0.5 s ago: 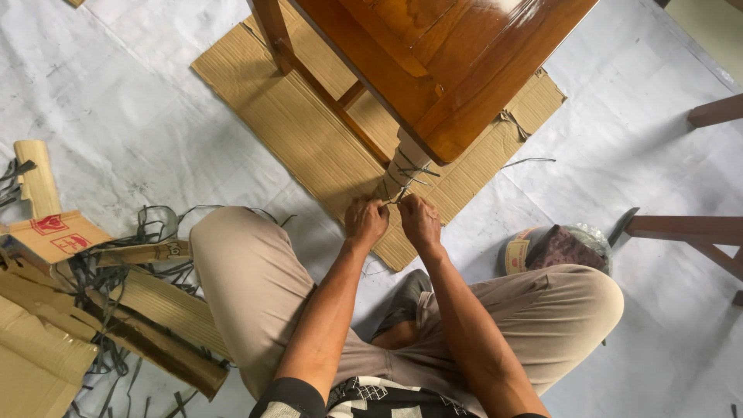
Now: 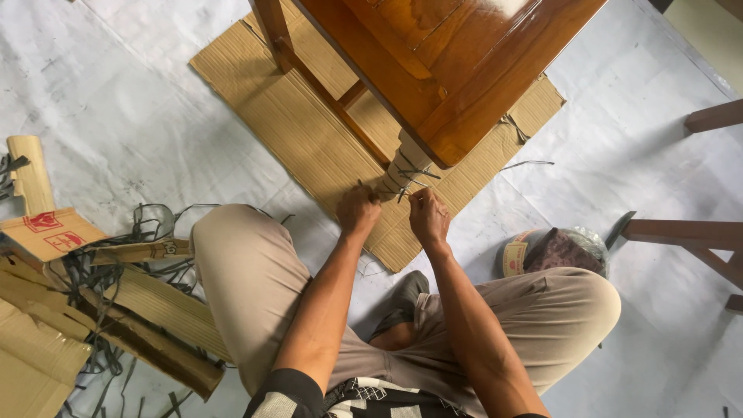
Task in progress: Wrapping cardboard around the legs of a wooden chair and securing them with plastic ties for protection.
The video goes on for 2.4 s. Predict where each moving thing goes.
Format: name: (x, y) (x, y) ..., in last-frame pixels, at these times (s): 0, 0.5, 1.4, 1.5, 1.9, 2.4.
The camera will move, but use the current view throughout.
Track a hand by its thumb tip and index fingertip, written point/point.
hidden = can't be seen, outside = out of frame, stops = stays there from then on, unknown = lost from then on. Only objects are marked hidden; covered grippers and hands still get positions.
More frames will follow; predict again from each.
left hand: (375, 192)/(370, 197) (376, 200)/(368, 201) (387, 189)/(386, 191) (383, 186)/(381, 186) (389, 194)/(387, 192) (392, 193)/(390, 194)
right hand: (411, 195)/(416, 199) (404, 204)/(402, 200) (392, 203)/(394, 197) (393, 203)/(394, 198) (393, 202)/(389, 202) (399, 201)/(401, 201)

